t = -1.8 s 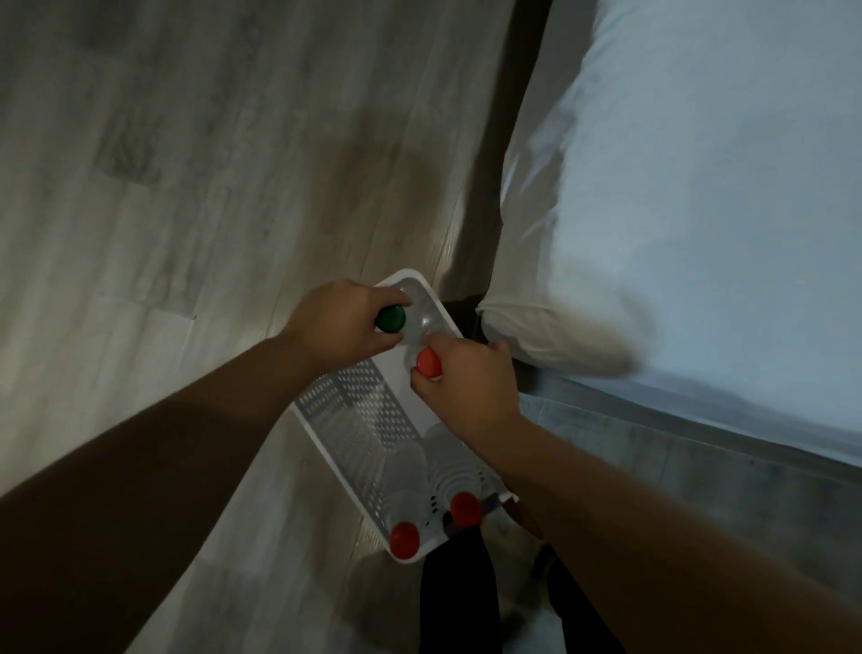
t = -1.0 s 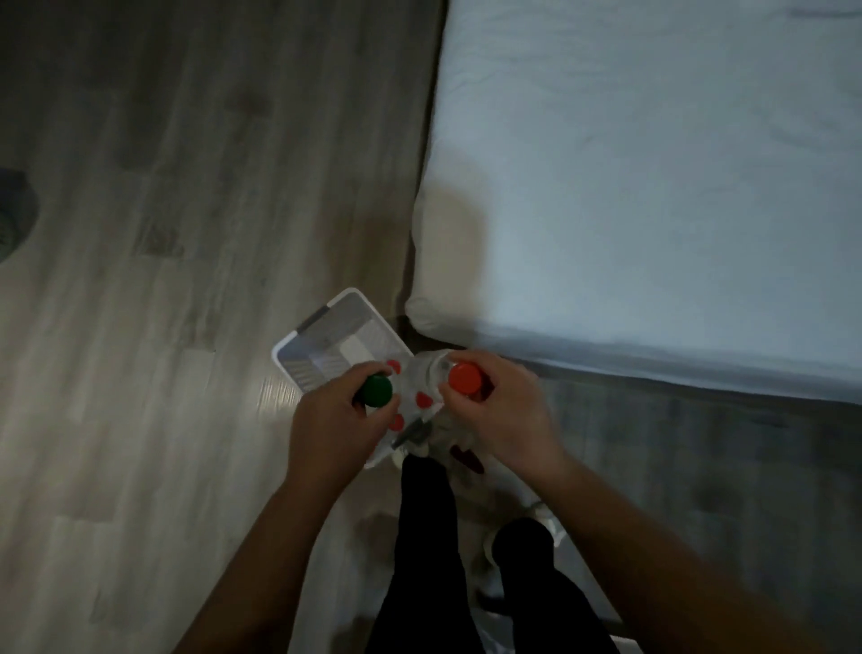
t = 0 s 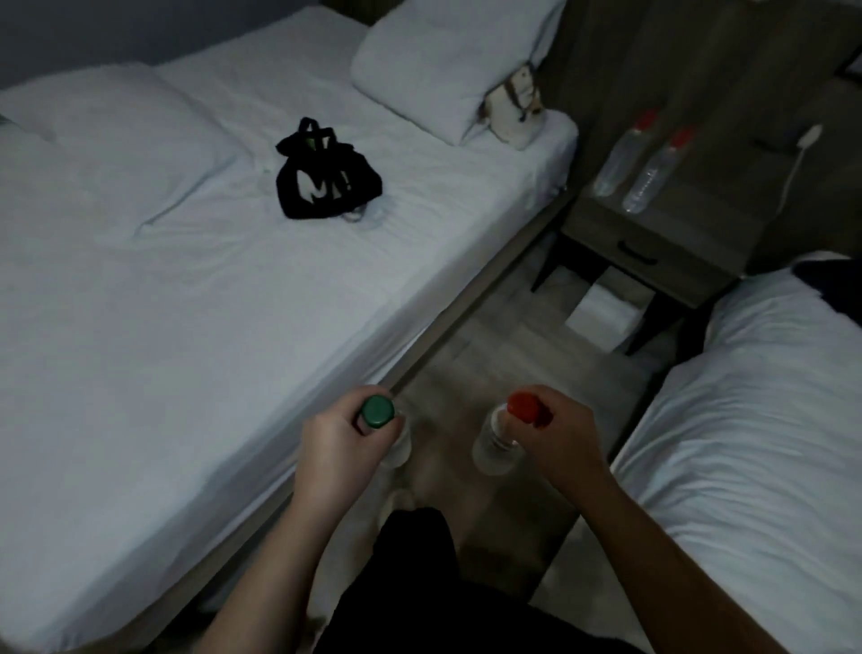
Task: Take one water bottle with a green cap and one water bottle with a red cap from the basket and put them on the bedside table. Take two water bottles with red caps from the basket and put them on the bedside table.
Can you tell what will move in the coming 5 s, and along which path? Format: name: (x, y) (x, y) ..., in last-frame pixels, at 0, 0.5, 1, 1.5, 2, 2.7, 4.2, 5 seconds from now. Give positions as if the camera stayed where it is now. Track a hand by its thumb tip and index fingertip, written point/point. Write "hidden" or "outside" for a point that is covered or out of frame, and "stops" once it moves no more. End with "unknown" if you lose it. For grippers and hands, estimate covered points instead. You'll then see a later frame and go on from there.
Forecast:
green-capped water bottle: (388, 434) (504, 262) (585, 171) (670, 171) (750, 142) (746, 116) (767, 102) hidden
red-capped water bottle: (502, 438) (596, 266) (654, 190) (752, 166) (823, 142) (788, 100) (787, 115) hidden
left hand: (399, 423)/(396, 405) (507, 274)/(516, 253) (594, 175)/(592, 170) (670, 182)/(670, 170) (753, 141)/(755, 134) (756, 120)/(753, 123) (708, 164)/(688, 154) (524, 316)/(482, 317)
right hand: (500, 419)/(506, 408) (582, 290)/(595, 274) (643, 218)/(654, 209) (724, 193)/(737, 186) (801, 153)/(803, 153) (767, 127)/(769, 128) (747, 172)/(741, 162) (563, 245)/(541, 234)

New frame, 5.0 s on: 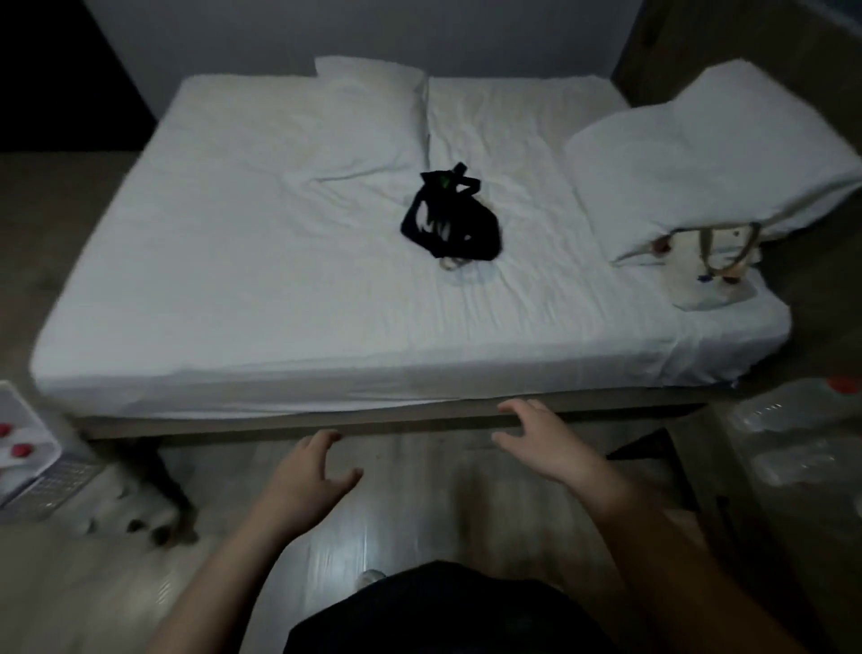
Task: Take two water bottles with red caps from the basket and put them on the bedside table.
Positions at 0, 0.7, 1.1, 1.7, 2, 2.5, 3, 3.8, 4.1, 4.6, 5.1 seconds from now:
red-capped water bottle: hidden outside outside outside outside outside outside outside outside (100, 575) (367, 523)
red-capped water bottle: hidden (2, 481) (2, 481) (2, 481) (2, 481) outside outside outside (24, 506) (195, 645) (408, 629)
left hand: (361, 464)/(339, 429) (119, 470)/(101, 447) (13, 445)/(3, 431) outside outside outside outside outside outside (113, 567)/(107, 558) (383, 528)/(383, 525)
right hand: (491, 432)/(497, 402) (233, 408)/(246, 383) (111, 380)/(124, 364) outside outside outside outside outside outside (183, 629)/(190, 624) (422, 607)/(450, 607)

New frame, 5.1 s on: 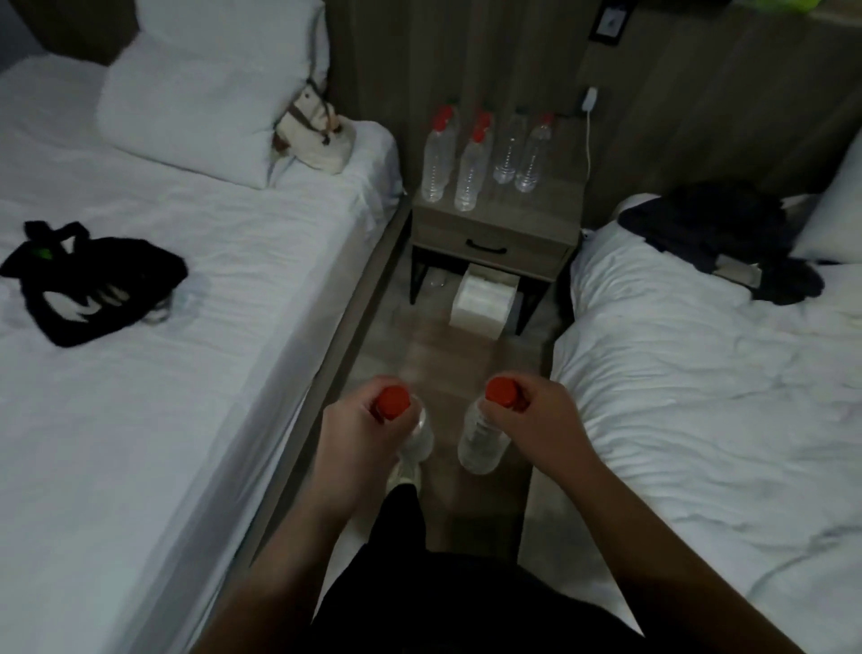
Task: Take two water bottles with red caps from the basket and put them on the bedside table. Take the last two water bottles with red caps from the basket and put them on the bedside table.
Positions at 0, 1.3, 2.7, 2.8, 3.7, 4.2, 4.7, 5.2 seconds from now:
red-capped water bottle: (407, 426) (511, 149) (514, 140) (514, 141) (510, 149) (510, 149) (510, 149) hidden
red-capped water bottle: (486, 430) (546, 162) (532, 154) (532, 153) (534, 157) (534, 157) (534, 157) hidden
left hand: (417, 409)/(416, 403) (526, 134)/(522, 127) (522, 124)/(517, 127) (523, 126)/(517, 129) (522, 101)/(516, 96) (489, 166)/(468, 165) (439, 209)/(408, 214) (396, 452)/(351, 477)
right hand: (479, 405)/(484, 386) (547, 135)/(552, 133) (532, 131)/(537, 134) (532, 131)/(538, 132) (542, 129)/(549, 129) (520, 153)/(510, 152) (453, 189)/(430, 179) (378, 381)/(333, 368)

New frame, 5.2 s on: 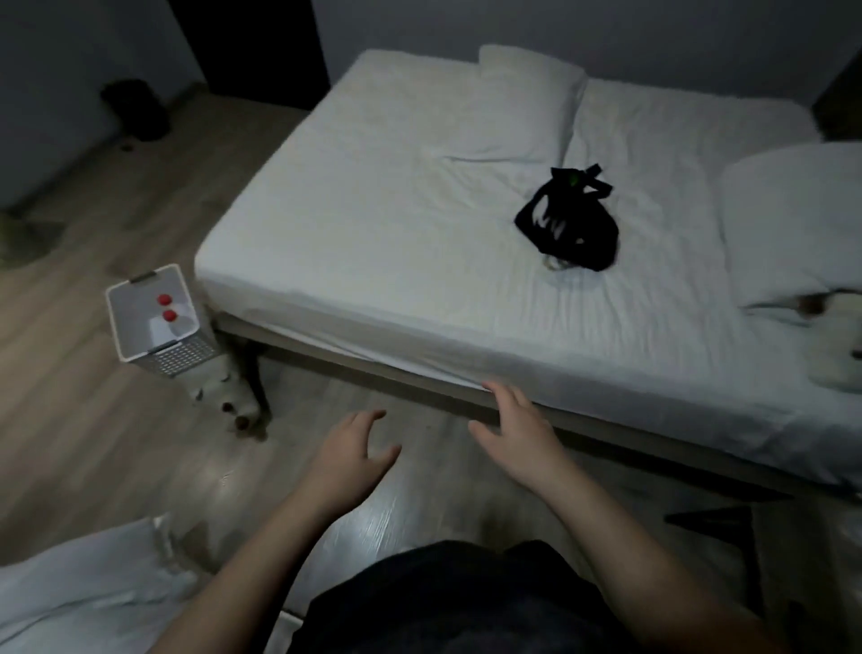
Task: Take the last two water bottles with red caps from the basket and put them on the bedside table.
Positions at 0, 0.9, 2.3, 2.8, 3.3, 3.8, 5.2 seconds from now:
red-capped water bottle: (172, 309) (172, 309) (172, 309) (171, 312) (153, 300) (73, 251) (306, 448)
red-capped water bottle: (178, 325) (178, 325) (178, 325) (176, 325) (165, 308) (111, 274) (274, 578)
left hand: (399, 439)/(384, 404) (164, 325)/(154, 315) (142, 297)/(158, 282) (170, 308)/(190, 296) (150, 294)/(165, 286) (68, 241)/(85, 235) (310, 444)/(309, 431)
right hand: (468, 419)/(481, 378) (228, 286)/(238, 263) (145, 297)/(162, 298) (166, 320)/(176, 325) (157, 301)/(172, 304) (108, 277)/(118, 268) (313, 585)/(319, 592)

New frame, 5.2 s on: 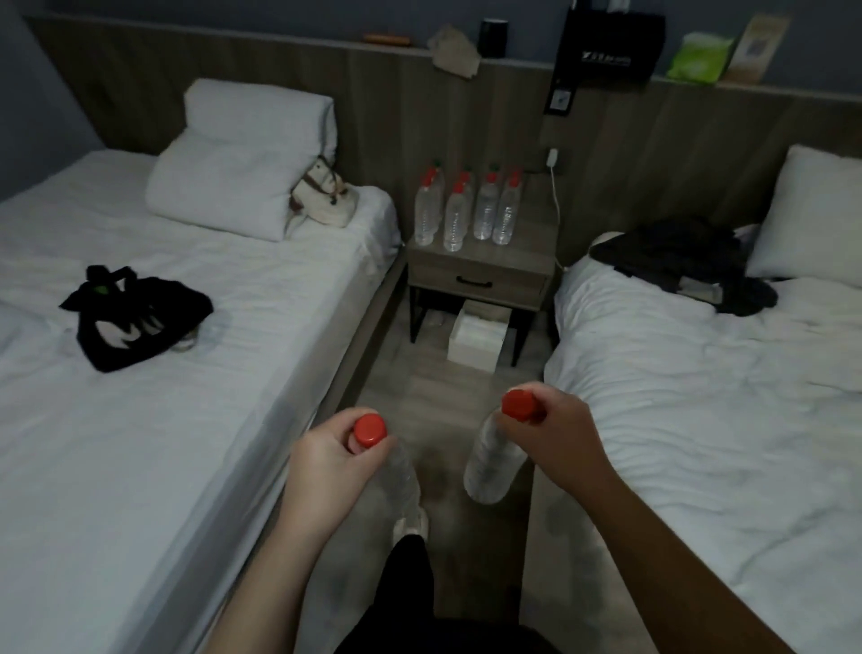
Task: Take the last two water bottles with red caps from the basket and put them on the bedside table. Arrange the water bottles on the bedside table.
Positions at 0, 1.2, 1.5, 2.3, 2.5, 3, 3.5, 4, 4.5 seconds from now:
red-capped water bottle: (392, 472) (450, 231) (477, 216) stops
red-capped water bottle: (497, 453) (497, 238) (518, 214) (509, 212) stops
left hand: (395, 442)/(387, 429) (460, 208)/(460, 199) (489, 192)/(486, 185) (499, 192)/(494, 192) (497, 193)/(492, 194) (497, 189)/(489, 192) (460, 149)/(456, 148) (445, 167)/(437, 162) (443, 169)/(439, 175)
right hand: (497, 418)/(500, 407) (497, 216)/(501, 208) (516, 193)/(519, 188) (507, 193)/(511, 194) (504, 194)/(507, 195) (502, 195)/(505, 197) (490, 154)/(495, 147) (460, 168)/(470, 167) (457, 170)/(464, 175)

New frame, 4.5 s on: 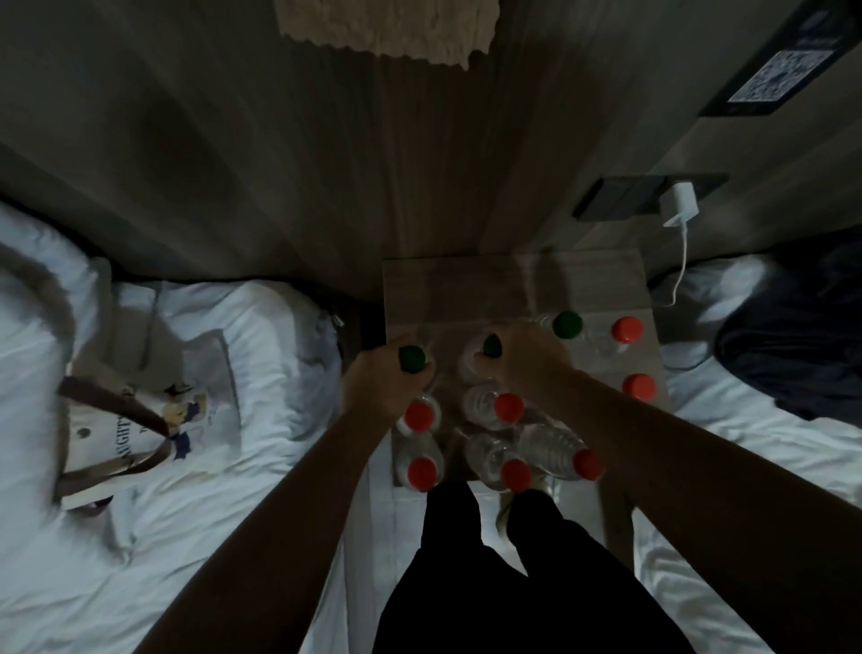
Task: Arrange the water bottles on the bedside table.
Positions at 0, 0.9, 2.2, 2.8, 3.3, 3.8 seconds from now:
green-capped water bottle: (550, 334) (550, 334) (550, 334) (555, 336) (545, 326) (501, 269)
red-capped water bottle: (606, 338) (606, 338) (606, 338) (600, 343) (602, 329) (557, 274)
green-capped water bottle: (415, 367) (399, 241) stops
green-capped water bottle: (482, 356) (434, 238) (441, 239) stops
left hand: (435, 363)/(420, 359) (414, 234)/(404, 246) (442, 302)/(425, 303) (591, 342)/(565, 317) (579, 323)/(561, 323) (530, 257)/(507, 255)
right hand: (471, 352)/(482, 335) (435, 230)/(441, 243) (518, 297)/(521, 289) (606, 340)/(603, 315) (588, 321)/(610, 334) (551, 261)/(557, 271)

